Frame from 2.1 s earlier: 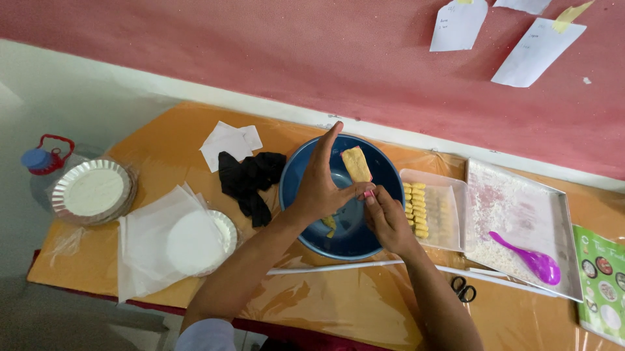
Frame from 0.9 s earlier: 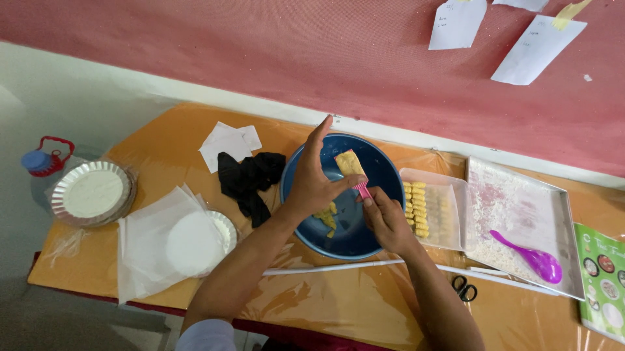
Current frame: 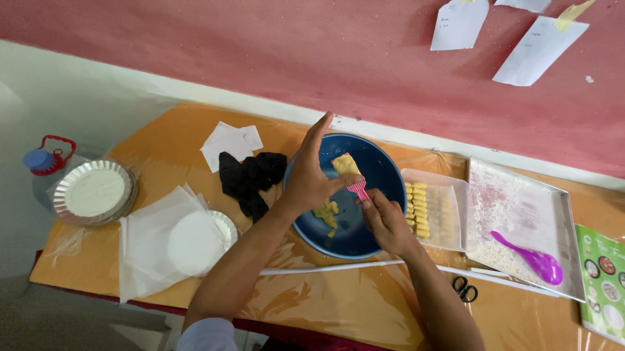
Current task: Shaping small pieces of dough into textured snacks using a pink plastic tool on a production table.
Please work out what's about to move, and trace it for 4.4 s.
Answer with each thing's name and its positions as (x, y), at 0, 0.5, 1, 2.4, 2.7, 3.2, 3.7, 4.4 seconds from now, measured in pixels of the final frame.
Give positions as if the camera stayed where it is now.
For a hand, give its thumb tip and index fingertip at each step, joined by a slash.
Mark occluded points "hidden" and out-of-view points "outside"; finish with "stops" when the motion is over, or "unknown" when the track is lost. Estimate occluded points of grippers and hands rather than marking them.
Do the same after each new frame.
pink ridged plastic paddle: (354, 181) (360, 175) (373, 169) (373, 205) (371, 201) (372, 193) (373, 192) (366, 177)
small yellow dough piece: (346, 166) (354, 160) (373, 153) (387, 203) (387, 197) (391, 189) (393, 185) (446, 172)
left hand: (363, 180)/(331, 114) (355, 172)/(327, 111) (372, 182)/(377, 181) (355, 209)/(365, 201) (352, 206)/(363, 195) (353, 200)/(361, 189) (353, 199)/(362, 190) (343, 188)/(347, 182)
right hand: (366, 201)/(356, 209) (374, 198)/(360, 202) (373, 201)/(361, 205) (372, 213)/(413, 152) (380, 206)/(418, 152) (390, 191)/(413, 169) (390, 192)/(413, 171) (444, 175)/(462, 159)

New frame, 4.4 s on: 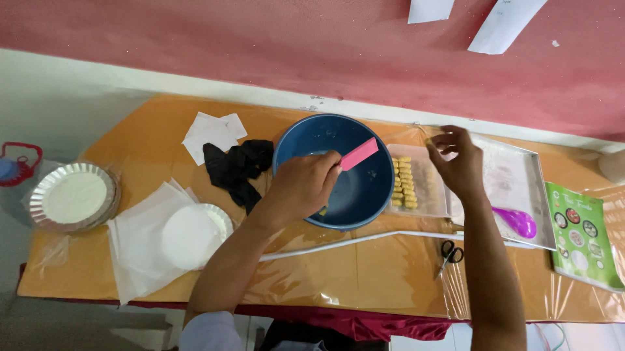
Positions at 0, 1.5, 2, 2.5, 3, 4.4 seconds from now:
pink ridged plastic paddle: (357, 154) (345, 139) (331, 125) (333, 132) (341, 142) (350, 150)
small yellow dough piece: (430, 143) (400, 164) (416, 163) stops
small yellow dough piece: hidden hidden hidden hidden (348, 166) (349, 152)
lump of yellow dough: (318, 194) (318, 194) (314, 195) (325, 177) (325, 179) hidden
left hand: (336, 166)/(339, 161) (324, 154)/(326, 149) (318, 145)/(319, 140) (337, 175)/(322, 156) (342, 172)/(330, 163) (338, 170)/(334, 153)
right hand: (427, 147)/(444, 130) (384, 163)/(384, 157) (326, 194)/(327, 187) (344, 179)/(342, 167) (345, 173)/(348, 163) (345, 162)/(351, 158)

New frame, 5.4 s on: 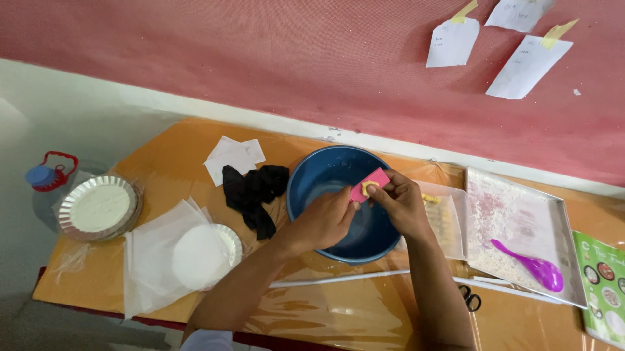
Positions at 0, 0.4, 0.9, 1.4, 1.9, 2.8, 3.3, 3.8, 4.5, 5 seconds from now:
pink ridged plastic paddle: (368, 186) (367, 186) (369, 190) (372, 193) (372, 193) (380, 191) (381, 191) (383, 191) (383, 185) (390, 188)
small yellow dough piece: (369, 187) (365, 187) (368, 191) (369, 196) (375, 192) (385, 190) (384, 191) (383, 193) (382, 187) (388, 191)
left hand: (355, 203)/(356, 202) (355, 200)/(356, 204) (358, 200)/(358, 208) (362, 204)/(358, 216) (360, 204)/(353, 219) (360, 204)/(355, 227) (359, 204)/(357, 225) (361, 205)/(355, 225) (365, 203)/(360, 221) (367, 204)/(362, 224)
right hand: (369, 188)/(369, 180) (374, 183)/(365, 190) (373, 180)/(366, 200) (370, 183)/(362, 205) (367, 184)/(357, 202) (375, 185)/(375, 208) (376, 185)/(372, 204) (364, 190)/(372, 209) (369, 190)/(374, 214) (376, 191)/(377, 209)

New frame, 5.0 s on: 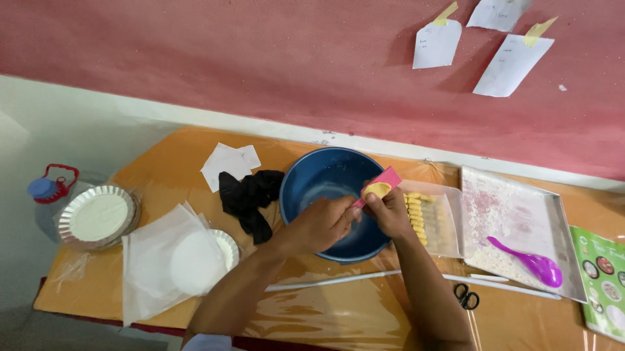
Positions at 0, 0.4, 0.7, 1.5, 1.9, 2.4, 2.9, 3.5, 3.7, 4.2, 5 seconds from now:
pink ridged plastic paddle: (380, 185) (383, 186) (372, 171) (343, 176) (339, 175) (332, 173) (336, 169) (332, 173) (336, 171) (330, 177) (330, 173)
small yellow dough piece: (378, 189) (379, 192) (369, 177) (347, 181) (341, 178) (336, 177) (338, 175) (336, 178) (338, 175) (333, 182) (334, 177)
left hand: (357, 202)/(354, 222) (359, 203)/(357, 227) (356, 197)/(363, 203) (349, 185)/(341, 181) (347, 182)/(337, 177) (337, 178)/(326, 184) (345, 184)/(336, 169) (339, 178)/(331, 172) (347, 186)/(337, 163) (341, 180)/(330, 175) (334, 166)/(329, 164)
right hand: (366, 189)/(368, 207) (355, 205)/(361, 214) (368, 183)/(363, 189) (348, 189)/(345, 194) (343, 189)/(339, 194) stops

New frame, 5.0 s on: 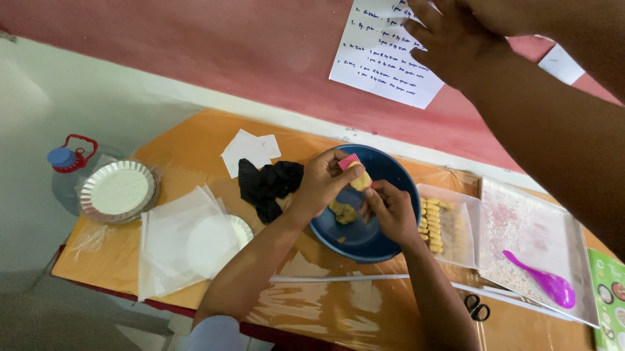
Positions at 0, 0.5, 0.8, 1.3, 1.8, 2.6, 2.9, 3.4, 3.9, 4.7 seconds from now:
pink ridged plastic paddle: (355, 174) (352, 174) (356, 172) (356, 175) (357, 172) (360, 171) (355, 177) (355, 175) (374, 166) (373, 198)
small yellow dough piece: (359, 177) (356, 179) (358, 174) (357, 177) (359, 173) (361, 171) (356, 178) (355, 175) (375, 162) (378, 196)
left hand: (362, 167)/(355, 165) (359, 164)/(353, 165) (362, 169)/(350, 155) (355, 160)/(349, 158) (357, 164)/(351, 157) (361, 168)/(357, 156) (356, 162)/(353, 162) (353, 159)/(354, 161) (381, 184)/(376, 170) (374, 208)/(375, 213)
right hand: (368, 191)/(361, 195) (366, 191)/(359, 195) (370, 188)/(361, 192) (367, 191)/(359, 195) (369, 189)/(361, 194) (371, 187)/(361, 192) (367, 190)/(358, 193) (368, 190)/(359, 192) (385, 183)/(375, 188) (392, 190)/(388, 199)

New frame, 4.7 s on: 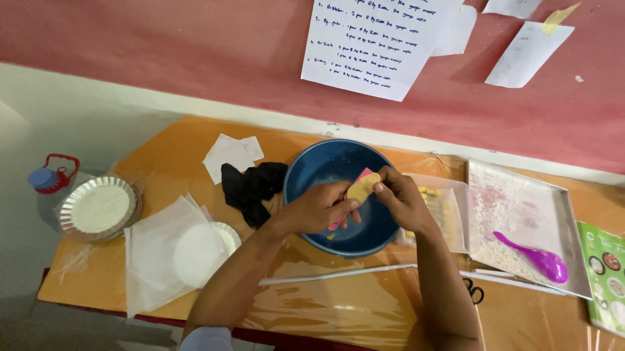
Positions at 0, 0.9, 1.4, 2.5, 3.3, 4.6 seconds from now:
pink ridged plastic paddle: (357, 191) (366, 191) (369, 184) stops
left hand: (358, 201)/(360, 205) (355, 193)/(355, 208) (351, 190)/(353, 205) stops
right hand: (377, 181)/(374, 190) (384, 172)/(375, 196) (398, 173)/(376, 174) (394, 169)/(379, 174) (391, 169)/(372, 177) (385, 171)/(369, 196)

